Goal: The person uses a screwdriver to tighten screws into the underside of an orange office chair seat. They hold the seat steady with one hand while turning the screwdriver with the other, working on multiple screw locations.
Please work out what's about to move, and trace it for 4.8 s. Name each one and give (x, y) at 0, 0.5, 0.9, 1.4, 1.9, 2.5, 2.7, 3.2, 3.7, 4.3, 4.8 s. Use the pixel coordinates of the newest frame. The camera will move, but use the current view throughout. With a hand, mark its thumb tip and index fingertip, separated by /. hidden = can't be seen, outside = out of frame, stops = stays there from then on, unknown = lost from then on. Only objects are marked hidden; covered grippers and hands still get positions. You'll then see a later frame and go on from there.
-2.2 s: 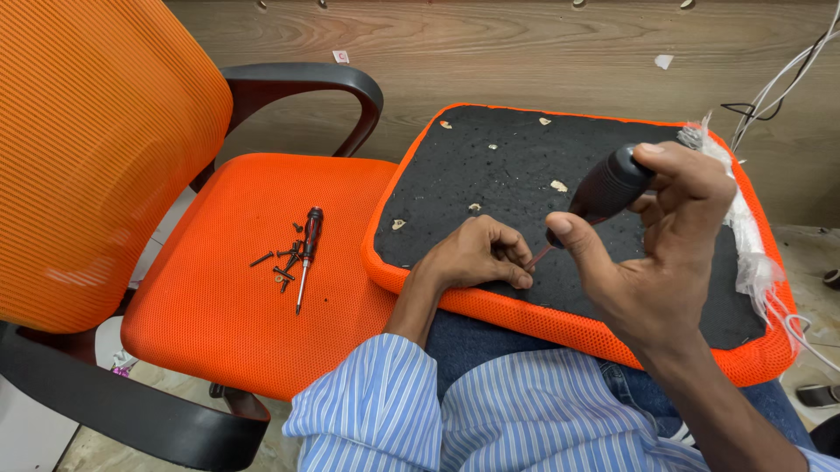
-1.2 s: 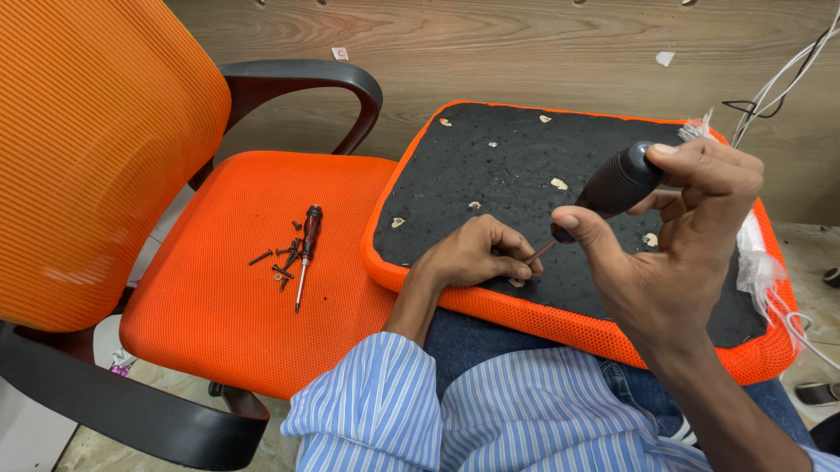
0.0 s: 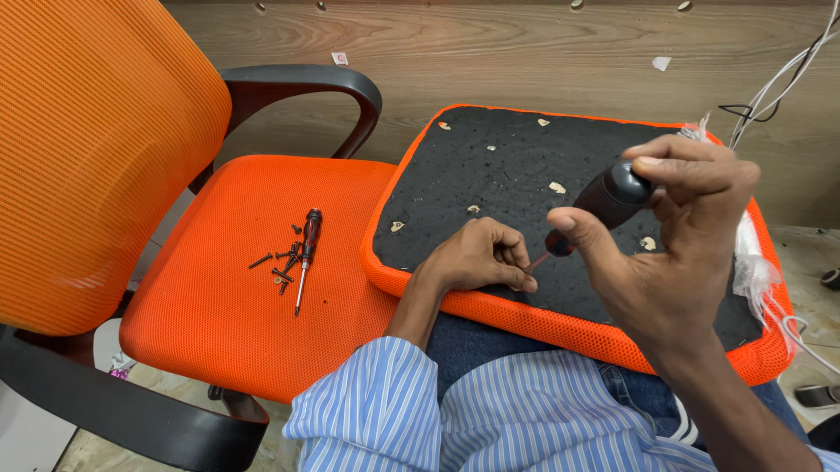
black-handled screwdriver: (597, 207) (584, 198) (576, 189) (581, 188) (554, 198) (610, 185) (625, 186) (591, 219) (596, 220) (592, 211) (498, 225)
left hand: (530, 286)/(521, 275) (530, 288)/(542, 273) (527, 287)/(515, 277) (529, 296)/(518, 275) (536, 283)/(523, 278) (529, 260)/(528, 245) (512, 232)/(520, 222) (483, 209)/(488, 211) (487, 216)/(488, 209) (480, 215)/(485, 207) (403, 204)/(411, 194)
right hand: (568, 211)/(655, 163) (549, 212)/(617, 159) (569, 184)/(608, 144) (588, 183)/(622, 141) (522, 232)/(571, 160) (585, 194)/(667, 152) (599, 189)/(686, 149) (593, 207)/(589, 208) (602, 203)/(591, 217) (629, 194)/(586, 202) (531, 219)/(496, 211)

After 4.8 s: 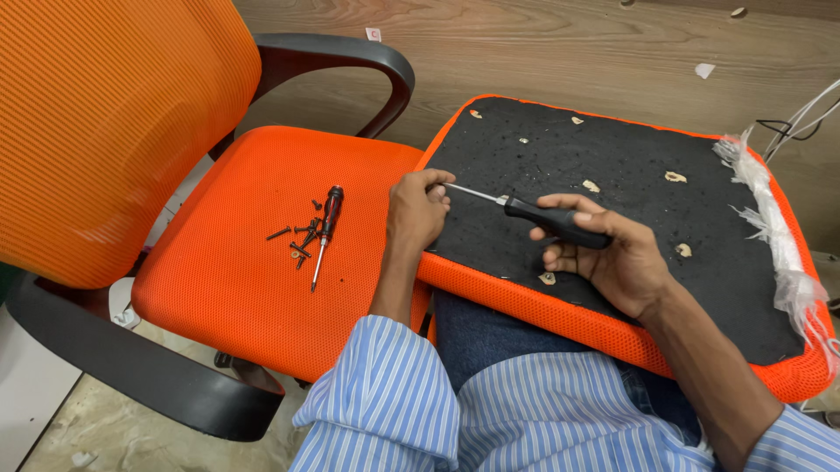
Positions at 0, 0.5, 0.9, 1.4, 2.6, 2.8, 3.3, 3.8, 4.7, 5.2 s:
black-handled screwdriver: (545, 218) (406, 234) (355, 235) (355, 233) (426, 212) (481, 207) (540, 232) (580, 223) (667, 206) (664, 206)
orange seat cushion with black underside: (606, 233) (606, 233) (606, 233) (606, 233) (606, 233) (606, 233) (606, 233) (632, 219) (628, 202) (627, 201)
left hand: (442, 188)/(451, 178) (321, 201)/(316, 188) (280, 201)/(278, 198) (281, 203)/(272, 195) (379, 180)/(359, 167) (425, 194)/(397, 169) (434, 227)/(435, 181) (473, 236)/(445, 177) (503, 281)/(494, 233) (490, 206)/(454, 169)
right hand: (583, 215)/(542, 203) (417, 257)/(405, 223) (360, 254)/(352, 223) (359, 249)/(354, 218) (428, 224)/(414, 209) (482, 223)/(471, 208) (543, 256)/(534, 242) (579, 251)/(574, 239) (664, 218)/(656, 206) (658, 224)/(654, 210)

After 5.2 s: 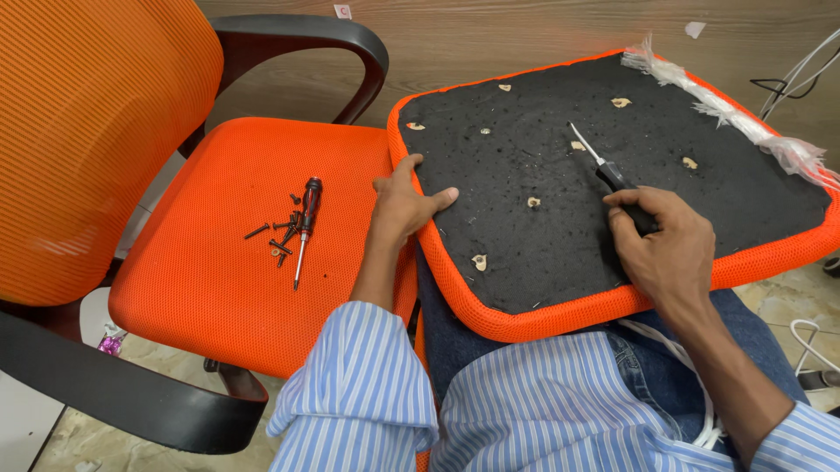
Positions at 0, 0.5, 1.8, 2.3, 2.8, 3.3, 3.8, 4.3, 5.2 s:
black-handled screwdriver: (623, 191) (686, 172) (654, 208) (664, 204) (650, 210) (636, 163) (615, 155) (560, 134) (529, 139)
orange seat cushion with black underside: (591, 186) (584, 197) (592, 215) (582, 219) (580, 224) (577, 231) stops
left hand: (452, 200)/(415, 163) (475, 224)/(443, 187) (461, 176)/(417, 144) (450, 242)/(401, 204) (453, 280)/(399, 247) (478, 236)/(491, 199) (488, 227)/(514, 214) (507, 229)/(505, 217) (500, 234)/(496, 225)
right hand: (618, 211)/(614, 197) (681, 194)/(677, 187) (644, 230)/(644, 217) (660, 229)/(660, 201) (654, 245)/(670, 192) (634, 158)/(675, 134) (599, 149)/(654, 119) (533, 134)/(598, 91) (505, 150)/(547, 103)

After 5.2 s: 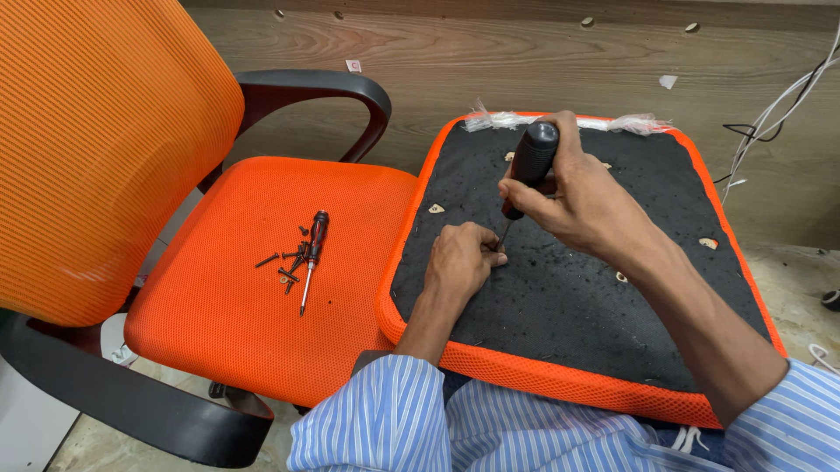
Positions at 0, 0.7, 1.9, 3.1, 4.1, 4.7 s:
black-handled screwdriver: (525, 173) (524, 164) (530, 174) (551, 183) (544, 173) (548, 176)
left hand: (502, 259)/(498, 250) (514, 242)/(519, 230) (508, 239)/(517, 243) stops
right hand: (504, 183)/(540, 143) (505, 172)/(541, 105) (512, 191)/(540, 123) (550, 118)/(549, 152) (513, 130)/(542, 136) (543, 135)/(575, 117)

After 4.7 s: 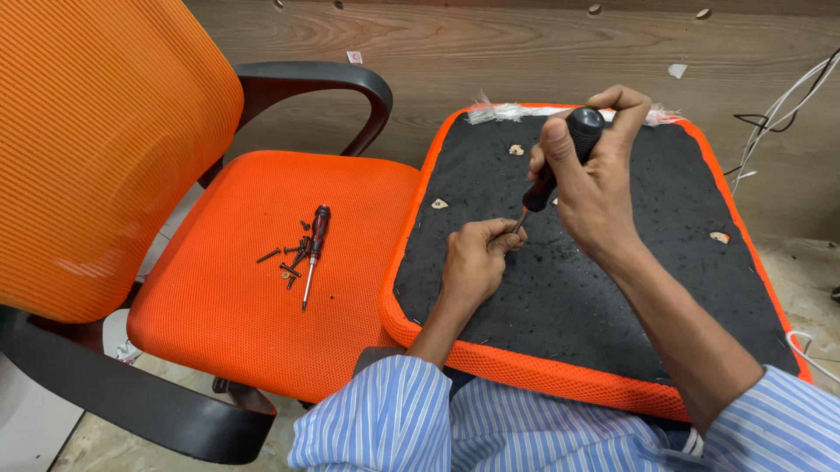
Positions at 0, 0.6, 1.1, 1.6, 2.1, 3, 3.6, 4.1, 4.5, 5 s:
black-handled screwdriver: (556, 168) (553, 164) (560, 169) (552, 157) (541, 156) (543, 162) (547, 162) (543, 169) (542, 165) (531, 164)
right hand: (552, 126)/(586, 106) (528, 165)/(586, 113) (533, 161)/(586, 107) (526, 158)/(563, 92) (513, 157)/(544, 92) (518, 158)/(547, 114) (527, 161)/(560, 121) (513, 161)/(546, 130) (510, 163)/(563, 102) (513, 177)/(521, 123)

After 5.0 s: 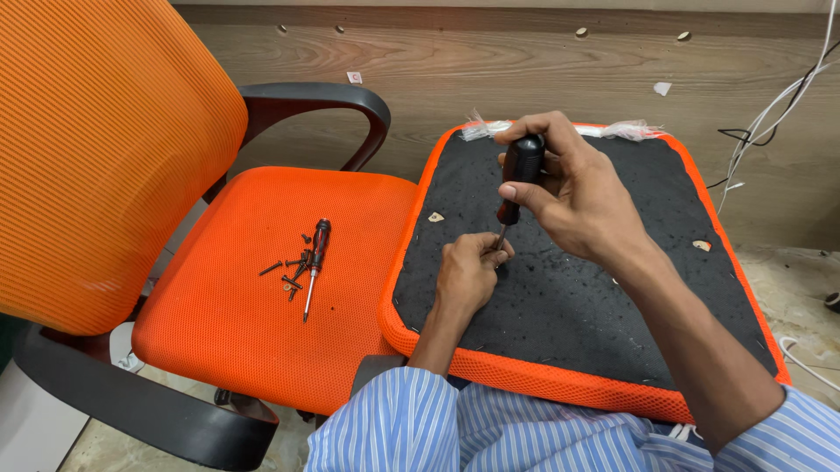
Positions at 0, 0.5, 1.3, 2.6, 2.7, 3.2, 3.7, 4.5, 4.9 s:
black-handled screwdriver: (518, 181) (532, 179) (511, 184) (525, 183) (519, 179) (507, 166) (508, 177) (523, 184) (521, 177)
left hand: (503, 254)/(509, 256) (504, 253)/(508, 255) (498, 257)/(497, 270) (510, 267)/(499, 266) (510, 267)/(498, 266) (505, 244)/(510, 245) (507, 254)/(503, 247) (506, 260)/(505, 254) (509, 266)/(497, 262)
right hand: (502, 193)/(509, 143) (506, 175)/(533, 125) (504, 199)/(516, 132) (513, 178)/(544, 131) (515, 189)/(537, 144) (500, 153)/(512, 103) (495, 179)/(511, 128) (501, 178)/(540, 138) (496, 182)/(527, 125)

